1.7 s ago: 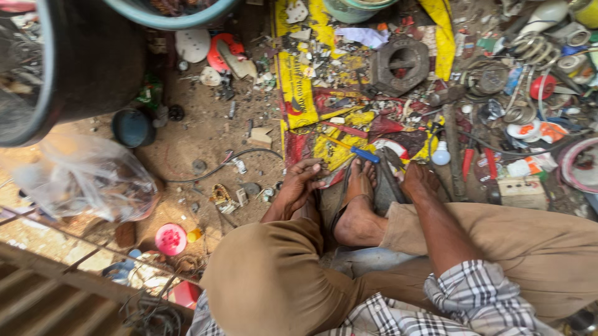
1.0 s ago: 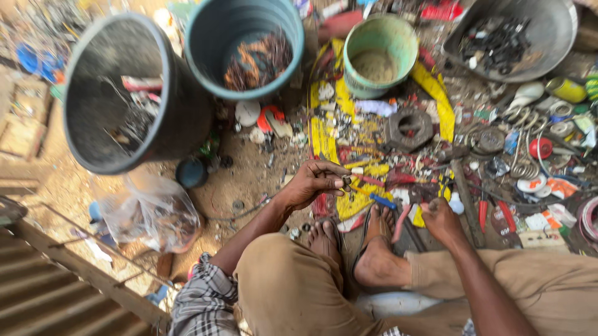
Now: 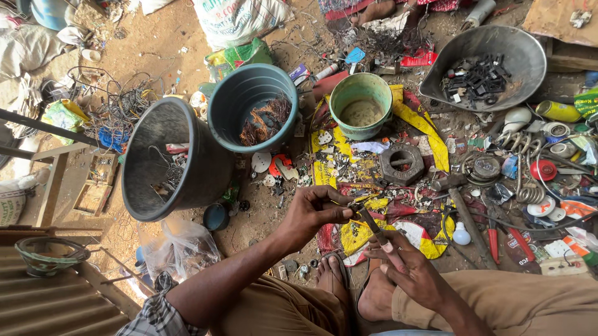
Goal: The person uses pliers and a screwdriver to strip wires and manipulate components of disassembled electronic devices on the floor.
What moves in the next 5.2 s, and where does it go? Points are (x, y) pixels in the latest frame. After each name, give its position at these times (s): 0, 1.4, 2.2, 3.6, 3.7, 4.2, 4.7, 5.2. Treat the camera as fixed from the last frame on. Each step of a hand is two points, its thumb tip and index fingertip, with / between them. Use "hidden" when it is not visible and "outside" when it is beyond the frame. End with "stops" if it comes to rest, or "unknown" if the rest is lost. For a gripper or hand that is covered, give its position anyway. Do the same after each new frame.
pink-handled pliers: (377, 233) (383, 244) (381, 236) (383, 238) (378, 226) (377, 254) (377, 251) (375, 249)
small metal electrical component: (355, 205) (359, 219) (361, 214) hidden hidden (408, 234) stops
left hand: (348, 214)/(350, 204) (374, 230)/(358, 238) (372, 223)/(370, 224) (399, 236)/(398, 259) (385, 232)/(386, 250) (379, 273)/(376, 271) (379, 268)/(378, 262) (380, 262)/(379, 252)
right hand: (383, 266)/(374, 241) (386, 260)/(390, 237) (385, 251)/(392, 238) (384, 273)/(371, 261) (387, 262)/(384, 255) (412, 233)/(402, 221) (411, 237)/(406, 221) (410, 239)/(404, 224)

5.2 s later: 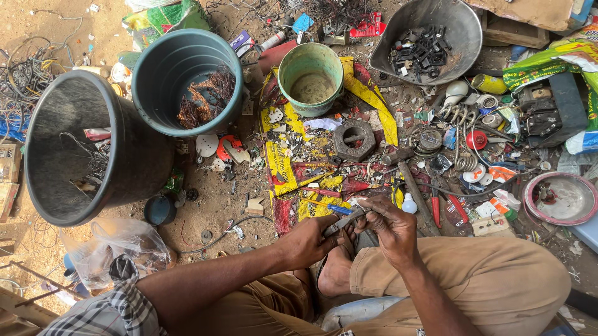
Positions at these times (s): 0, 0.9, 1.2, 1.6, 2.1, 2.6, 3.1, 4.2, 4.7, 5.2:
small metal electrical component: (365, 210) (368, 216) (369, 216) (367, 217) (364, 219) (358, 215) (356, 219) (349, 221) (352, 220) (353, 218)
left hand: (341, 241)/(339, 231) (341, 246)/(340, 232) (336, 244)/(334, 233) (333, 244)/(332, 233) (331, 241)/(327, 229) (329, 242)/(323, 235) (331, 247)/(317, 242) (311, 236)/(309, 227) (318, 238)/(312, 227) (319, 237)/(313, 225)
right hand: (368, 216)/(361, 201) (368, 223)/(363, 211) (368, 221)/(362, 212) (365, 222)/(359, 211) (363, 223)/(360, 212) (360, 220)/(354, 210) (353, 233)/(347, 221) (343, 225)/(342, 225) (341, 229)/(343, 232) (352, 223)/(343, 225)

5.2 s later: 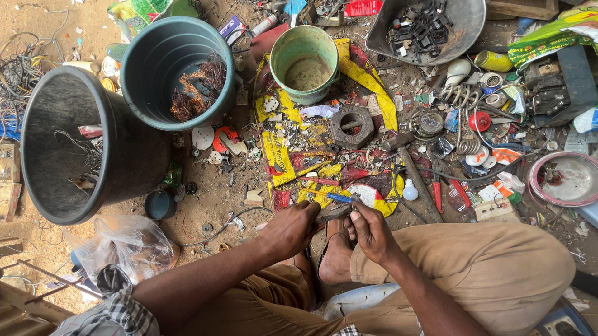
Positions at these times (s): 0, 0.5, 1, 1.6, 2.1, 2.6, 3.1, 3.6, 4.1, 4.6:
pink-handled pliers: (324, 215) (327, 219) (316, 202) (306, 202) (316, 200) (328, 202) (323, 215) stops
small metal electrical component: (353, 206) (362, 208) (358, 203) (374, 182) (369, 194) (363, 199) (372, 189) (348, 240) stops
left hand: (319, 227)/(313, 215) (308, 231)/(314, 216) (310, 216)/(306, 205) (300, 217)/(297, 209) (314, 211)/(309, 196) (336, 220)/(322, 202) (368, 189)/(370, 186) (352, 247)/(351, 243) stops
right hand: (353, 212)/(343, 214) (360, 210)/(350, 204) (360, 204)/(349, 201) (376, 190)/(379, 177) (367, 196)/(376, 191) (359, 202)/(367, 195) (374, 189)/(371, 185) (355, 244)/(341, 230) (356, 243)/(345, 230) (353, 243)/(350, 232)

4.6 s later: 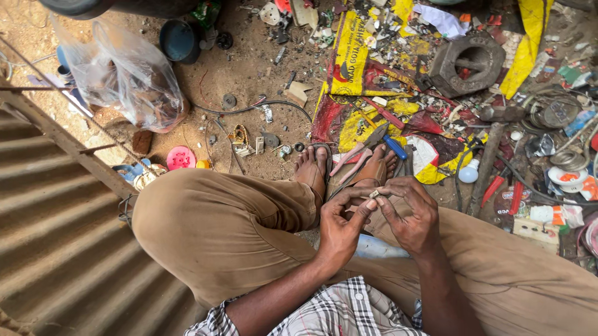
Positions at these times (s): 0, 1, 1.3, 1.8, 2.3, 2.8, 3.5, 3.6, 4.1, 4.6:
pink-handled pliers: (361, 153) (361, 153) (361, 153) (361, 153) (361, 153) (356, 146) (426, 189) (415, 196) (395, 218) (399, 216)
small metal electrical component: (375, 194) (367, 198) (361, 199) (353, 193) (351, 189) (355, 190) (358, 185) stops
left hand: (374, 202)/(373, 195) (364, 205)/(365, 203) (359, 205)/(359, 204) (350, 196)/(352, 192) (349, 193)/(352, 187) (351, 194)/(359, 185) (354, 191)/(357, 181) (354, 191)/(355, 182) (350, 195)/(352, 186) (353, 193)/(355, 183)
right hand: (380, 199)/(384, 188) (371, 205)/(375, 199) (366, 210)/(367, 200) (415, 165)/(413, 162) (384, 153)/(384, 152) (345, 152)/(363, 145) (408, 212)/(400, 187) (396, 218)/(387, 201) (381, 228)/(377, 204) (383, 226)/(384, 200)

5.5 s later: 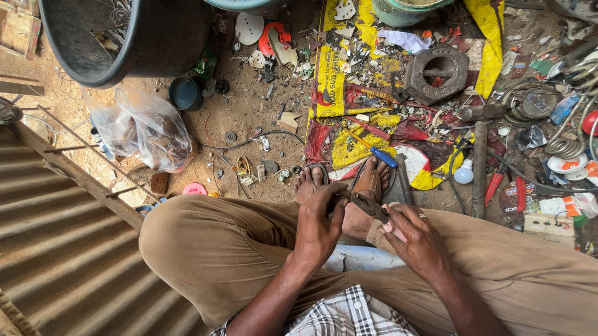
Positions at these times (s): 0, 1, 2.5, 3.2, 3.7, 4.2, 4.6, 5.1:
pink-handled pliers: (381, 216) (352, 235) (360, 296) (360, 303) (359, 305) (361, 299) stops
blue and yellow screwdriver: (373, 150) (371, 148) outside outside outside outside outside outside
small metal electrical component: (348, 194) (374, 210) (384, 309) (387, 318) (385, 325) stops
left hand: (344, 203)/(343, 185) (369, 243)/(355, 233) (354, 316)/(355, 293) (345, 320)/(357, 298) (344, 322)/(351, 302) stops
right hand: (385, 232)/(385, 206) (374, 157)/(381, 140) outside outside outside outside outside outside

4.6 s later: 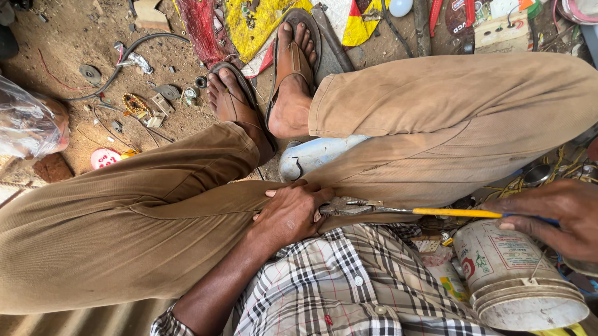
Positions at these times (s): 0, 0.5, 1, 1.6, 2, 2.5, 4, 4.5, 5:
right hand: (505, 227)/(484, 207) (509, 226)/(486, 205) (514, 226)/(474, 197) (499, 234)/(475, 219) (509, 231)/(482, 207) (508, 236)/(478, 208) (510, 235)/(476, 204) (508, 238)/(477, 209) (507, 235)/(487, 219)

